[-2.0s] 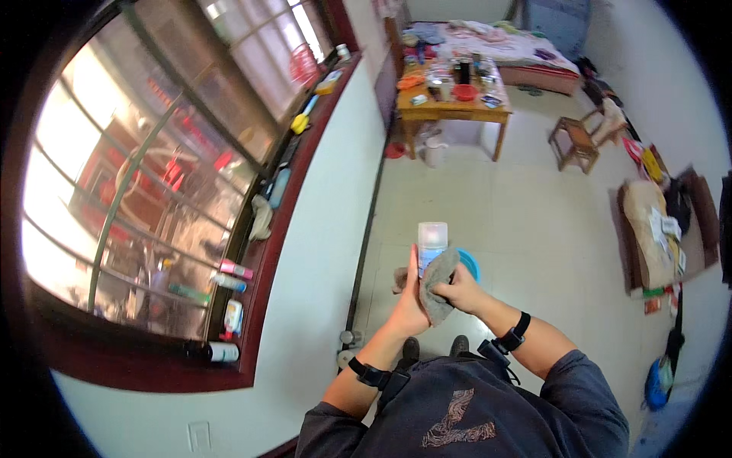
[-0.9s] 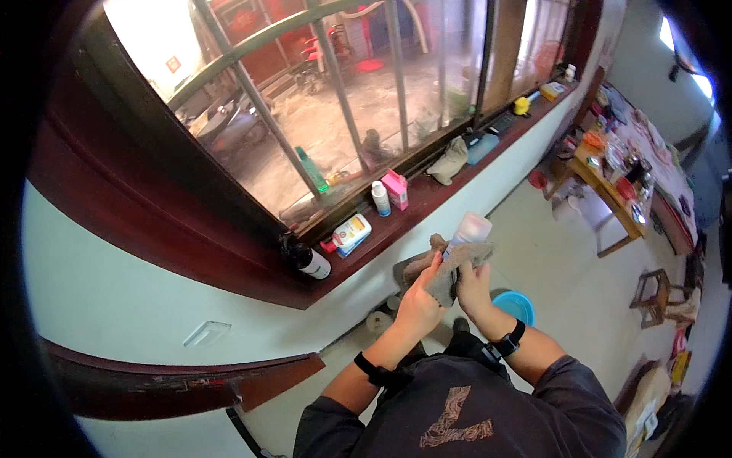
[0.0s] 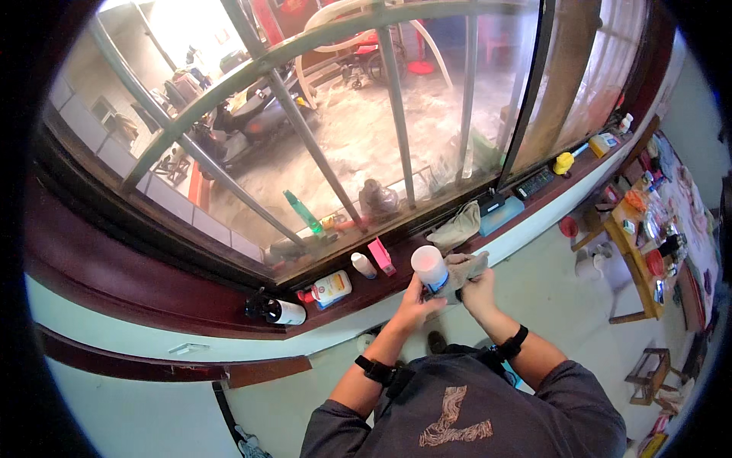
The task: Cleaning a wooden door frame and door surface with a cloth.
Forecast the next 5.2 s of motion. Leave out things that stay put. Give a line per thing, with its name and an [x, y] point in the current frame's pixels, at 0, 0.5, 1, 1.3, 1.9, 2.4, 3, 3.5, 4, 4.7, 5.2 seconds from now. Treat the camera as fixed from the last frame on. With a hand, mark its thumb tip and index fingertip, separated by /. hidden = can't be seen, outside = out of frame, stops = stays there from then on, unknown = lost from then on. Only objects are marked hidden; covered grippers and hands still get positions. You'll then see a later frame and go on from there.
grey cleaning cloth: [463, 271] [467, 277] [456, 279] [450, 287] [441, 285] [415, 318] [424, 321] [429, 322] [448, 309] [435, 312] [420, 311]
blue aerosol can with translucent cap: [431, 270] [415, 244] [413, 236] stops
small pink box: [381, 256] [381, 256] [381, 256] [381, 256] [392, 282] [385, 295] [382, 314] [402, 310] [393, 256] stops
small white and blue spray bottle: [364, 266] [364, 266] [364, 266] [364, 266] [364, 266] [364, 266] [364, 266] [364, 266] [364, 266] [363, 263] [387, 288]
left hand: [444, 303]/[434, 264] [431, 251]/[407, 240] [422, 267]/[394, 252] [402, 270]/[374, 268] [384, 290]/[384, 280] [388, 308]/[394, 296] [388, 309]/[377, 282] [410, 321]/[417, 307] [405, 261]/[379, 239] [377, 264]/[357, 255] [392, 302]/[382, 278]
right hand: [452, 269]/[451, 262] [464, 270]/[464, 263] [454, 275]/[452, 265] [449, 280]/[445, 274] [436, 296]/[437, 271] [417, 312]/[415, 286] [407, 344]/[410, 314] [424, 312]/[424, 302] [443, 306]/[441, 301] [436, 301]/[433, 299] [413, 315]/[421, 283]

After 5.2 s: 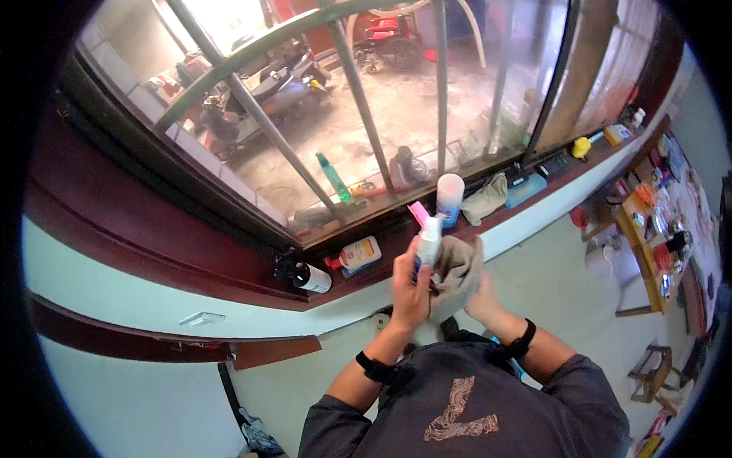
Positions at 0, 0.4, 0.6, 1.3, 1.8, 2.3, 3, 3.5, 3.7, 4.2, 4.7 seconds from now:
grey cleaning cloth: [453, 275] [469, 294] [465, 312] [489, 292] [496, 285] [499, 301] [481, 301] [471, 286] [467, 283] [461, 284] [442, 283]
small white and blue spray bottle: [427, 246] [468, 261] [475, 267] [475, 292] [488, 275] [490, 267] [462, 269] [398, 247] [397, 231] [401, 225] [402, 228]
left hand: [425, 265]/[415, 242] [454, 288]/[452, 257] [451, 280]/[459, 255] [468, 304]/[464, 279] [471, 294]/[471, 278] [467, 270]/[473, 288] [458, 258]/[466, 248] [404, 239]/[396, 233] [403, 223]/[393, 220] [412, 233]/[391, 215] [379, 255]/[351, 245]
right hand: [446, 279]/[454, 247] [452, 278]/[462, 262] [451, 284]/[465, 273] [480, 275]/[489, 261] [488, 266]/[492, 258] [489, 279]/[489, 262] [466, 296]/[468, 280] [467, 274]/[467, 270] [464, 270]/[463, 267] [453, 273]/[453, 269] [436, 275]/[435, 271]

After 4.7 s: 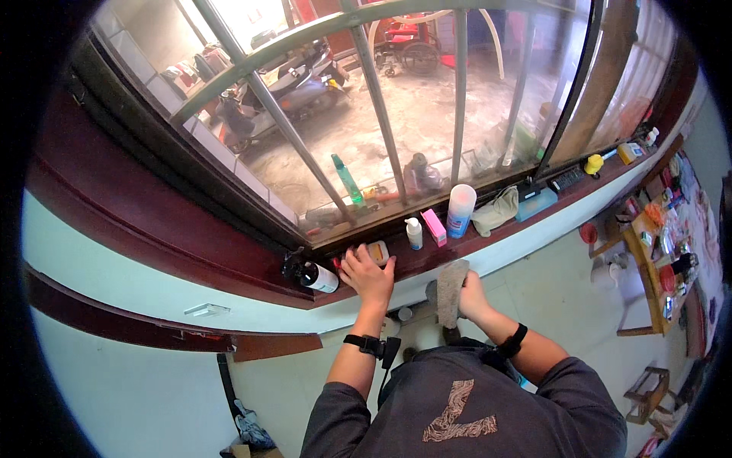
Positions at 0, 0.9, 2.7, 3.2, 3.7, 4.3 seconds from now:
grey cleaning cloth: [450, 291] [446, 308] [498, 302] [501, 304] [525, 303] [525, 305]
white bottle with red cap: [368, 254] [401, 296] [507, 279] [516, 281] [516, 280] [536, 284]
left hand: [389, 259]/[361, 246] [402, 307]/[381, 296] [488, 276]/[501, 264] [490, 281]/[502, 264] [498, 300]/[504, 255] [502, 304]/[514, 272]
right hand: [444, 282]/[443, 278] [427, 305]/[431, 276] [490, 290]/[497, 278] [490, 294]/[507, 271] [506, 293]/[514, 277] [517, 285]/[529, 267]

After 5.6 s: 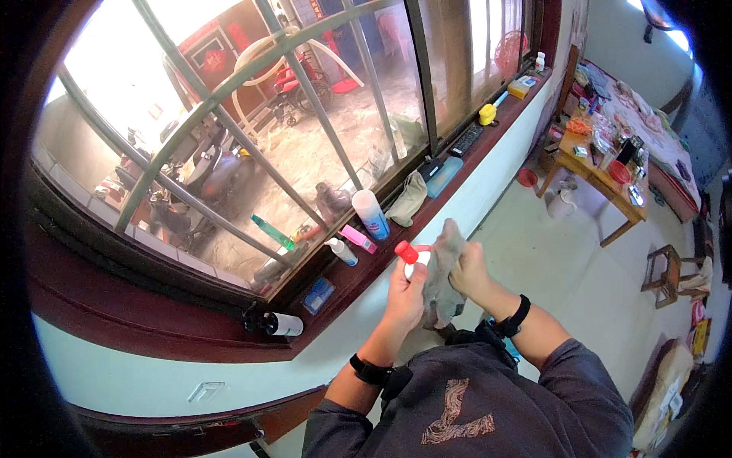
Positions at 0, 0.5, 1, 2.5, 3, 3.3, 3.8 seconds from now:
grey cleaning cloth: [443, 277] [436, 272] [433, 268] [399, 278] [401, 245] [404, 242] [411, 254]
blue aerosol can with translucent cap: [371, 214] [371, 214] [371, 214] [371, 214] [372, 211] [378, 201] [378, 206]
small pink box: [358, 238] [358, 238] [358, 238] [358, 238] [364, 229] [371, 222] [371, 225]
small white and blue spray bottle: [342, 252] [342, 252] [342, 252] [342, 252] [353, 236] [359, 227] [355, 226]
white bottle with red cap: [414, 262] [403, 259] [378, 271] [336, 266] [348, 247] [354, 239] [354, 240]
left hand: [421, 264]/[426, 247] [384, 256]/[400, 236] [352, 268]/[376, 250] [354, 269]/[328, 261] [366, 257]/[341, 247] [372, 249]/[347, 239] [335, 292]/[322, 298]
right hand: [441, 254]/[436, 241] [426, 265]/[429, 238] [420, 270]/[417, 255] [397, 273]/[393, 269] [398, 243]/[398, 226] [401, 238]/[401, 222] [406, 252]/[410, 235]

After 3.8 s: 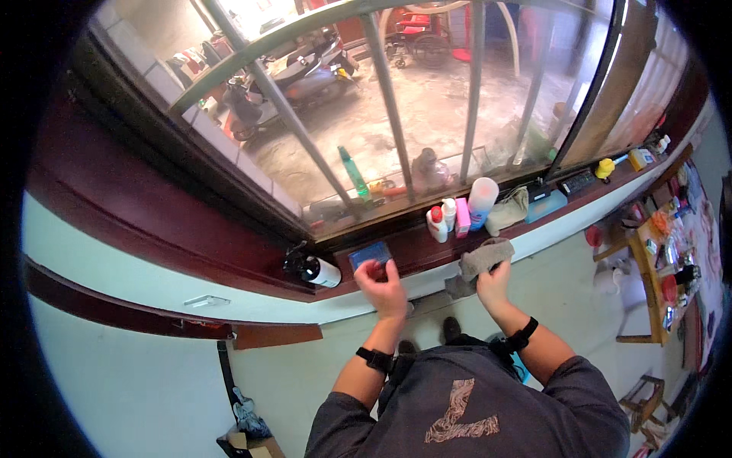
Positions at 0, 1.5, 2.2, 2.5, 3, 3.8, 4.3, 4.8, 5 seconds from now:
grey cleaning cloth: [479, 262] [463, 279] [394, 259] [385, 260] [350, 264] [348, 268] [350, 272] [333, 305] [322, 308]
dark trigger spray bottle with white label: [316, 270] [417, 230] stops
flat blue and white plastic case: [369, 255] [369, 255] [356, 290] [332, 298] [320, 306] [311, 302] [303, 309] [304, 321] [323, 338]
left hand: [389, 262]/[372, 260] [420, 253]/[396, 233] [357, 297]/[357, 285] [331, 305]/[328, 297] [319, 314]/[316, 306] [309, 309]/[305, 301] [301, 314]/[299, 306] [304, 319]/[302, 314] [310, 321]/[309, 314]
right hand: [476, 258]/[488, 244] [457, 279]/[465, 262] [381, 288]/[386, 263] [362, 290]/[368, 262] [344, 290]/[333, 270] [352, 295]/[342, 281] [338, 289]/[336, 276] [332, 285]/[333, 286] [323, 281]/[317, 284]

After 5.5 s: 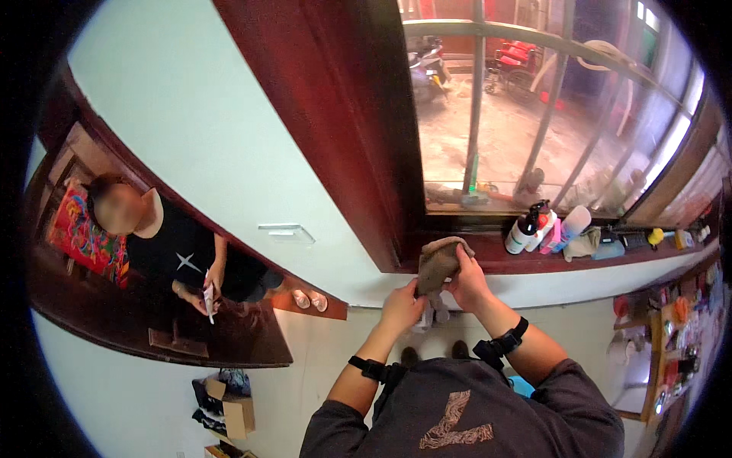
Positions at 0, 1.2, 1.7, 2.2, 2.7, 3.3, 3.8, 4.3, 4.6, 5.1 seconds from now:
grey cleaning cloth: [438, 266] [513, 299] [527, 301] [503, 277] [421, 199] [288, 12] [344, 175] [416, 267] [459, 279] [476, 275]
flat blue and white plastic case: [424, 307] [461, 286] [480, 252] [488, 253] stops
left hand: [428, 298]/[420, 279] [462, 256]/[460, 256] [475, 233]/[464, 231] [469, 245]/[464, 231] [389, 258]/[380, 209] [228, 22]/[223, 1] [374, 196]/[376, 162] [430, 294]/[422, 251] [462, 285]/[469, 254] [475, 280]/[481, 252]
right hand: [458, 245]/[445, 246] [520, 286]/[528, 276] [533, 293]/[544, 281] [502, 272]/[515, 262] [418, 190]/[438, 169] outside [389, 188]/[388, 147] [427, 266]/[419, 255] [470, 281]/[464, 269] [563, 234]/[585, 210]

